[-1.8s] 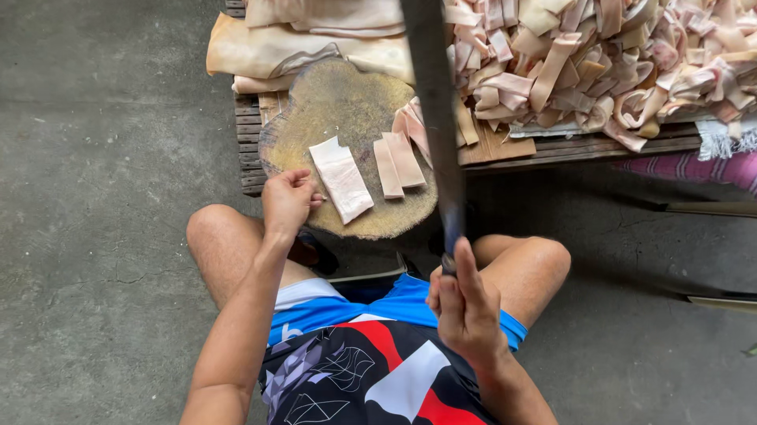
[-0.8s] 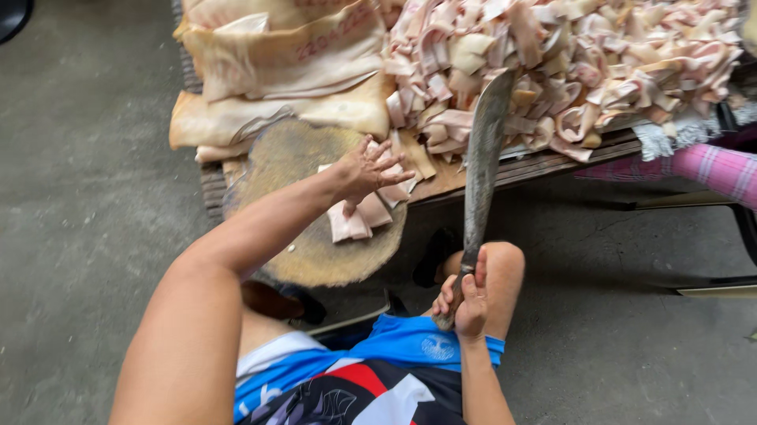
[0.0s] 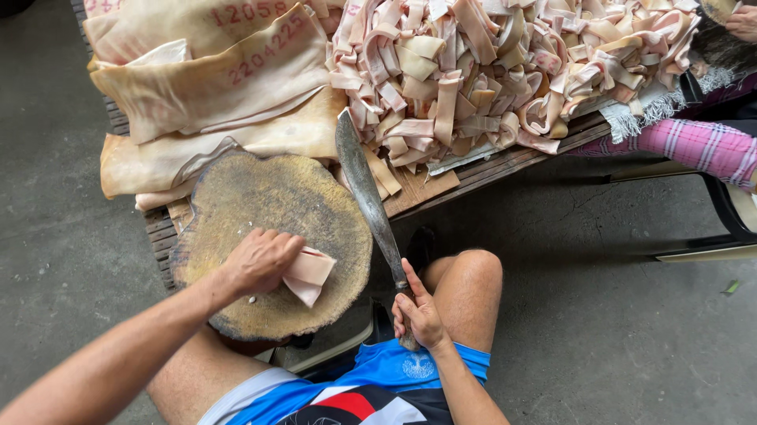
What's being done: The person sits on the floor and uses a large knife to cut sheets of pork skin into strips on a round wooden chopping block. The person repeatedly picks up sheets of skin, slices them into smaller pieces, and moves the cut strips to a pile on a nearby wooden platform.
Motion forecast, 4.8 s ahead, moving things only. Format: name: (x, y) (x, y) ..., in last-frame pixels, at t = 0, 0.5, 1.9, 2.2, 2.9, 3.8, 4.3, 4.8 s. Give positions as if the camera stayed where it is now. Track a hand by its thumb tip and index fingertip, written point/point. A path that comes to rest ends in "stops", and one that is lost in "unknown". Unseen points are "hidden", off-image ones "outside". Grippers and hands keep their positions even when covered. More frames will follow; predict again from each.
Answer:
large knife: (376, 218) (464, 214) (356, 234) (384, 226) (291, 235) (321, 251) (326, 259) (326, 214)
bunch of pork skin strips: (305, 272) (510, 48) hidden hidden hidden hidden hidden hidden
long pork skin sheet: hidden hidden (229, 35) (275, 30) (275, 250) (268, 261) (264, 252) (262, 256)
left hand: (284, 255)/(296, 240) (530, 20)/(512, 31) (229, 26)/(211, 26) (226, 2)/(228, 8) (213, 307)/(172, 299) (195, 324)/(185, 307) (180, 301)/(180, 293) (189, 298)/(191, 286)
right hand: (399, 299)/(405, 261) (455, 281)/(470, 253) (387, 297)/(384, 261) (412, 299)/(410, 268) (349, 307)/(337, 281) (382, 325)/(372, 292) (375, 339)/(370, 302) (379, 338)/(381, 306)

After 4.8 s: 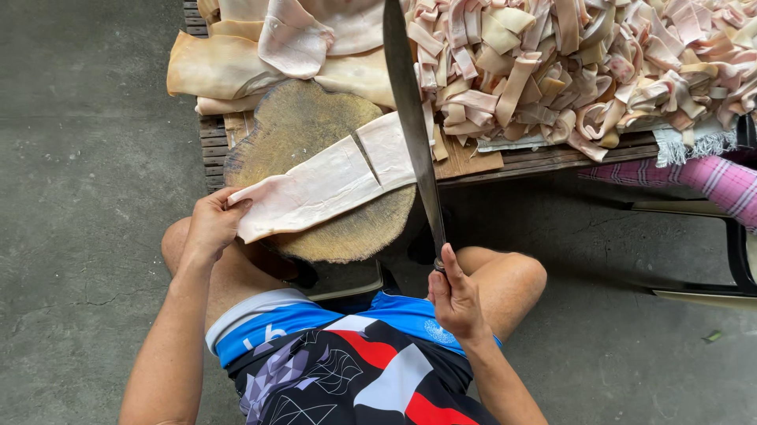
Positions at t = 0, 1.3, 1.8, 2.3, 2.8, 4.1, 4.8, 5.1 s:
large knife: (418, 148) (389, 153) (383, 172) (361, 187) (347, 188) (327, 168) (324, 189) (330, 207)
long pork skin sheet: (325, 184) (313, 192) (316, 189) (312, 197) (311, 196) (308, 199) (328, 240) (249, 202)
left hand: (251, 202)/(254, 192) (254, 198)/(258, 188) (262, 204)/(266, 197) (266, 206)/(271, 198) (271, 205)/(275, 196) (283, 192)/(283, 189) (316, 240)/(323, 221) (239, 190)/(238, 181)
right hand: (432, 276)/(448, 244) (426, 270)/(430, 232) (415, 258)/(415, 223) (396, 260)/(395, 229) (382, 269)/(379, 241) (375, 281)/(376, 250) (361, 276)/(364, 241) (376, 292)/(378, 257)

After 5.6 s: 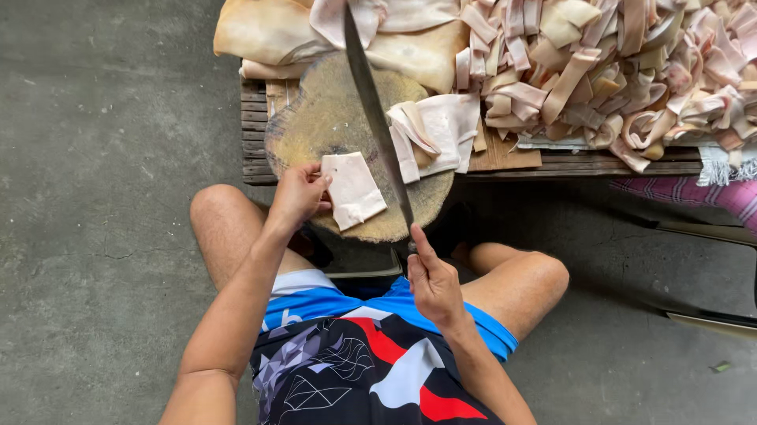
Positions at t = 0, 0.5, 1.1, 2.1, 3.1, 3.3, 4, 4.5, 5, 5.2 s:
large knife: (382, 139) (367, 142) (388, 168) (359, 196) (481, 183) (471, 176) (555, 180) (589, 200) (561, 200) (553, 196)
long pork skin sheet: (352, 189) (355, 191) (350, 193) (331, 181) hidden hidden hidden hidden hidden hidden
bunch of pork skin strips: (410, 137) (410, 137) (410, 137) (410, 137) (387, 162) (386, 167) (440, 124) hidden hidden hidden
squarish pork skin piece: (452, 130) (452, 130) (452, 130) (452, 130) (452, 130) (452, 130) (464, 122) (496, 132) (475, 100) (474, 91)
left hand: (332, 181)/(334, 173) (330, 184)/(329, 173) (326, 181)/(325, 169) (332, 177)/(336, 167) (364, 195)/(412, 150) (361, 199)/(403, 160) (449, 142)/(445, 133) unknown
right hand: (411, 264)/(415, 228) (412, 279)/(415, 241) (414, 273)/(417, 236) (402, 292)/(403, 257) (464, 269)/(486, 240) (461, 267)/(480, 237) (518, 263)/(544, 241) (556, 257)/(577, 243) (535, 257)/(554, 238) (527, 259)/(546, 240)

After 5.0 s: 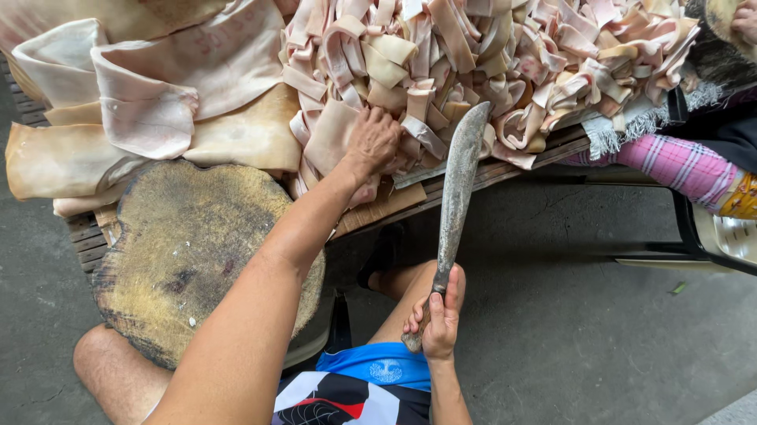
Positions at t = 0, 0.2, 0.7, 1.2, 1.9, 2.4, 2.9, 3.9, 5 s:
large knife: (452, 224) (445, 220) (398, 233) (329, 274) (251, 270) (276, 273) (230, 259) (261, 264) (225, 279)
squarish pork skin piece: (335, 138) (324, 137) (254, 253) (255, 290) (236, 301) (236, 298) (227, 303) (220, 294) (209, 306)
left hand: (397, 134)/(388, 129) (393, 119)/(378, 125) (291, 302)/(258, 296) (228, 273)/(192, 266) (195, 298)/(194, 281) (194, 295)/(194, 280) (186, 294)/(188, 278) (186, 285)/(188, 271) (204, 320)/(210, 320)
right hand: (437, 296)/(453, 267) (432, 298)/(448, 270) (405, 325)/(417, 289) (350, 347)/(355, 307) (328, 388)/(324, 350) (324, 354)/(320, 321) (310, 369)/(302, 343) (313, 342)/(309, 308) outside

